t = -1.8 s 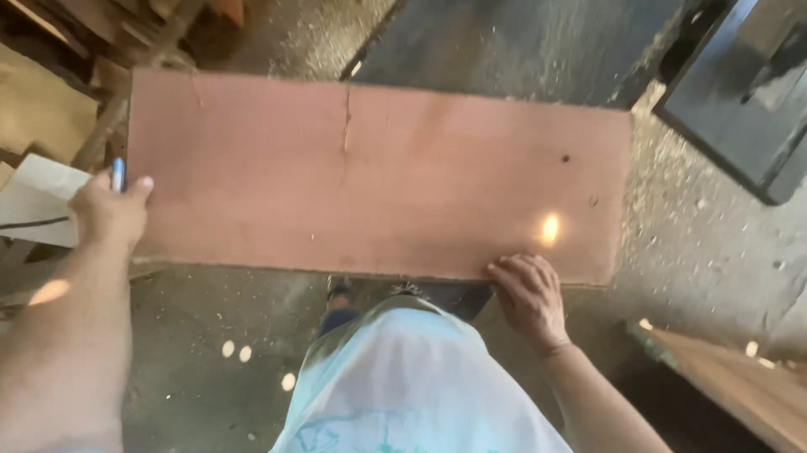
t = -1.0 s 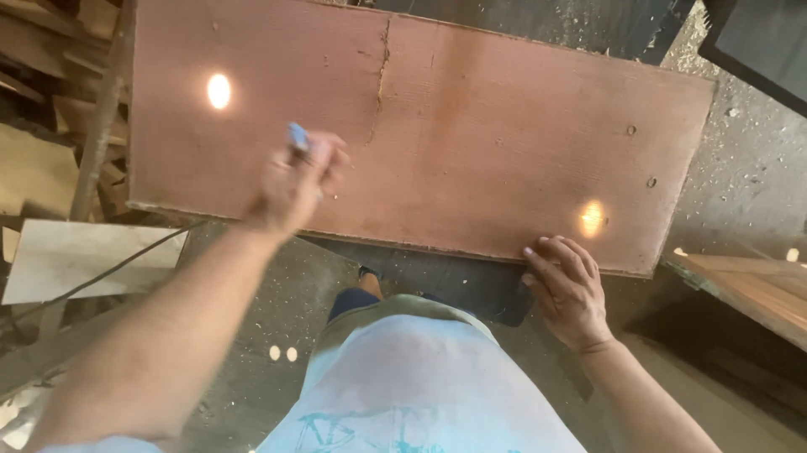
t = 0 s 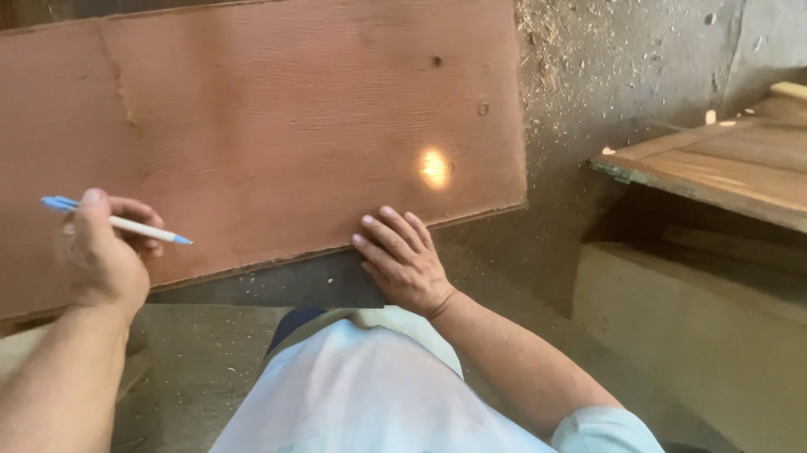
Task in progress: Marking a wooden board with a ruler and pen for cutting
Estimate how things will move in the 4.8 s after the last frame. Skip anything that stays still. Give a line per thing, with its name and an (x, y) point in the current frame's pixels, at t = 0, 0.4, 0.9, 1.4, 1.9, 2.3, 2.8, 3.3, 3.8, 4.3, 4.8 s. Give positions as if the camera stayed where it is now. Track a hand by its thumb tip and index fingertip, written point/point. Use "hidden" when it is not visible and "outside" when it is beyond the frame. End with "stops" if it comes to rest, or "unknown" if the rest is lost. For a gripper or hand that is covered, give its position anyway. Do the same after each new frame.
blue and white pen: (117, 221) (119, 220) (122, 182) (190, 126) (185, 120) (185, 122) (183, 126) (182, 141) (164, 280) (54, 362) outside
left hand: (98, 197)/(147, 220) (100, 194)/(147, 216) (145, 174)/(149, 157) (240, 156)/(200, 101) (236, 149)/(192, 94) (236, 153)/(192, 99) (235, 156)/(186, 104) (231, 180)/(194, 118) (209, 294)/(167, 259) (119, 368)/(35, 344) outside
right hand: (364, 260)/(354, 239) (367, 259)/(357, 238) (365, 261)/(353, 239) (360, 256)/(350, 235) (359, 255)/(347, 233) (359, 257)/(347, 234) (357, 262)/(348, 237) (346, 273)/(334, 250) (351, 276)/(337, 254) (347, 190)/(333, 186) unknown

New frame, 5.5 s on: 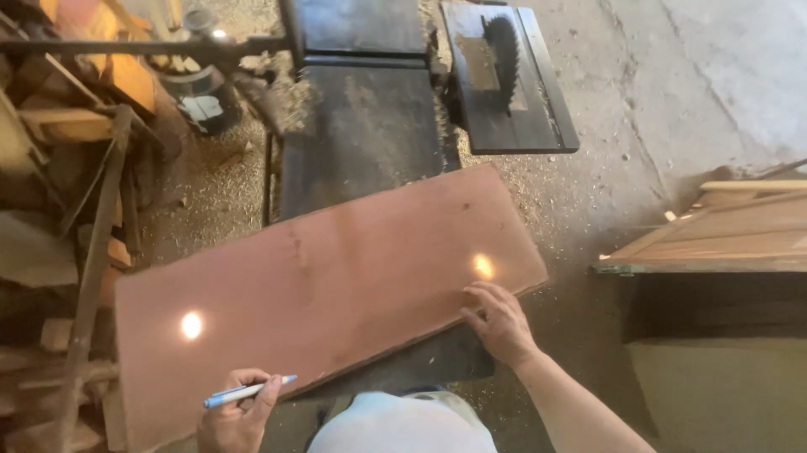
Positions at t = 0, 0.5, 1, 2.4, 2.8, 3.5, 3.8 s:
reddish-brown wooden board: (330, 306) (345, 294) (372, 286) (386, 262) (384, 261) (382, 264) (387, 270)
blue and white pen: (248, 391) (351, 306) (456, 174) (501, 169) stops
left hand: (275, 378)/(266, 385) (374, 301)/(378, 305) (474, 186)/(475, 187) (510, 187)/(516, 182) stops
right hand: (463, 308)/(466, 287) (530, 229)/(534, 228) (524, 262)/(527, 259) stops

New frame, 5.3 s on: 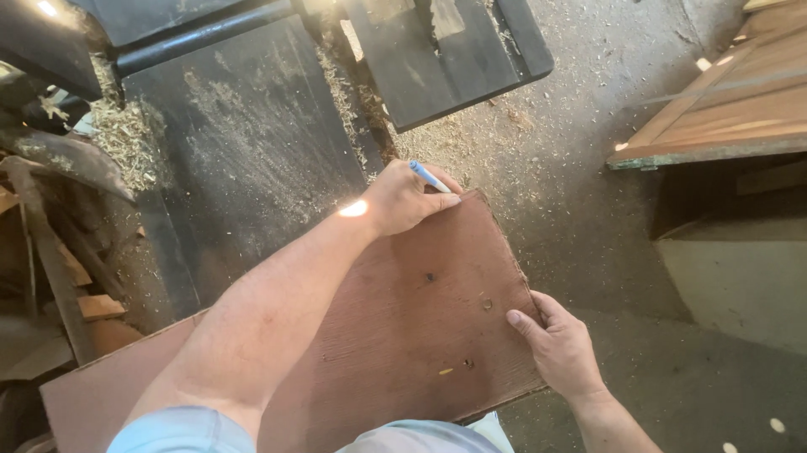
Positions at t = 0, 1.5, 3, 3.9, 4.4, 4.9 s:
reddish-brown wooden board: (322, 371) (294, 384) stops
blue and white pen: (431, 179) (369, 207) (297, 244) (271, 259) (255, 268) (231, 279)
left hand: (455, 201)/(458, 199) (393, 229)/(396, 225) (323, 263)/(324, 263) (298, 276)/(298, 276) (280, 283)/(283, 283) (257, 293)/(261, 294)
right hand: (511, 313)/(509, 297) (504, 316)/(509, 299) (493, 322)/(499, 310) (492, 324)/(494, 314) (490, 326)/(492, 316) (486, 326)/(494, 315)

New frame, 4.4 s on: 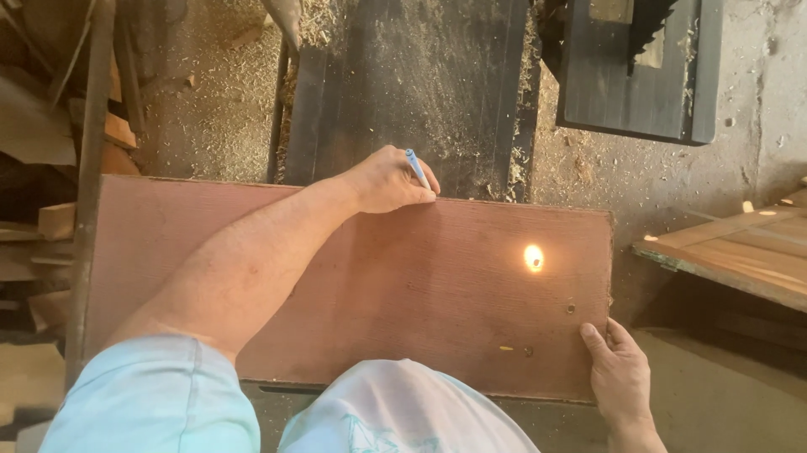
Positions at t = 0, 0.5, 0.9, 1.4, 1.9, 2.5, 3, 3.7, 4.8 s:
reddish-brown wooden board: (353, 289) (356, 292) (357, 290) (356, 291) (359, 292) (361, 293) (364, 292) (359, 291) (367, 302)
blue and white pen: (419, 171) (393, 169) (383, 169) (374, 169) (353, 169) (328, 167) (317, 165) (318, 165) (483, 177)
left hand: (434, 197)/(434, 198) (411, 194)/(411, 197) (402, 195)/(403, 198) (392, 194)/(393, 198) (372, 194)/(374, 197) (348, 192)/(351, 195) (338, 191)/(341, 195) (341, 192)/(342, 191) (499, 204)/(501, 203)
right hand: (586, 325)/(581, 318) (583, 323)/(584, 318) (585, 324)/(583, 318) (584, 325)/(586, 317) (586, 326)/(587, 319) (585, 327)/(583, 323) (585, 326)/(592, 321) stops

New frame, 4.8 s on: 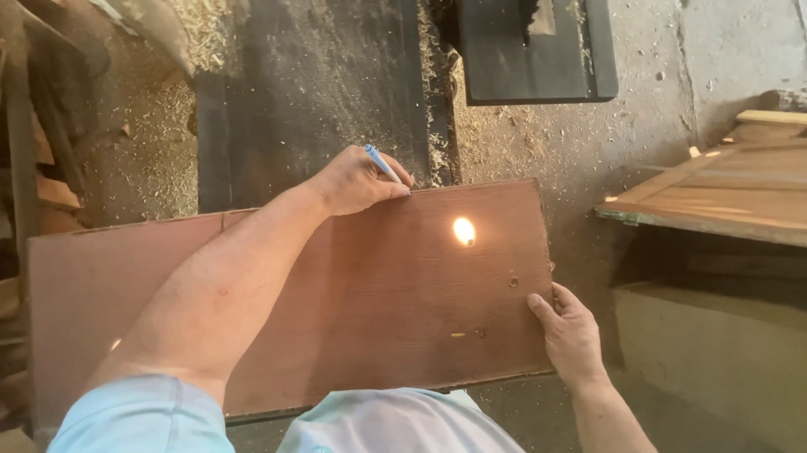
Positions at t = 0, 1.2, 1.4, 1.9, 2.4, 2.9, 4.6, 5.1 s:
reddish-brown wooden board: (300, 315) (293, 312) (290, 313) (288, 314) (284, 314) (283, 310) (177, 309) (177, 309)
blue and white pen: (385, 167) (443, 160) (450, 158) (479, 158) (505, 157) (534, 156) outside outside
left hand: (406, 191)/(409, 190) (462, 187)/(464, 183) (468, 187)/(469, 185) (494, 182)/(497, 185) (517, 183)/(520, 185) (544, 182)/(546, 187) outside outside

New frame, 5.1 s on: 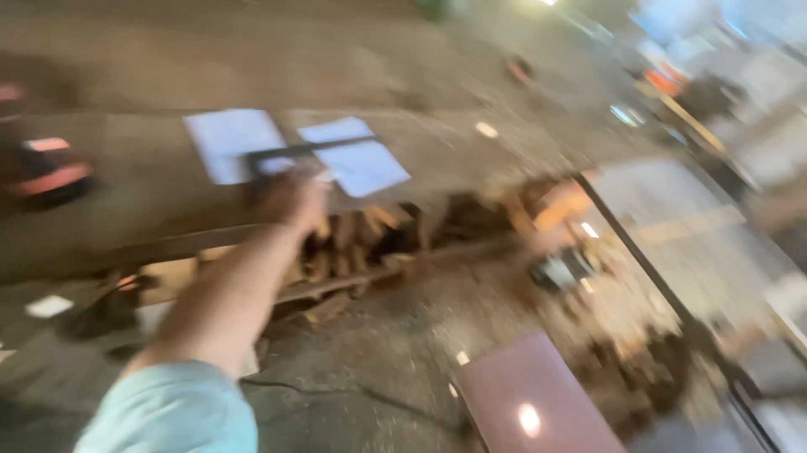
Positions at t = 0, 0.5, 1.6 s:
reddish-brown wooden board: (555, 440) (555, 440) outside

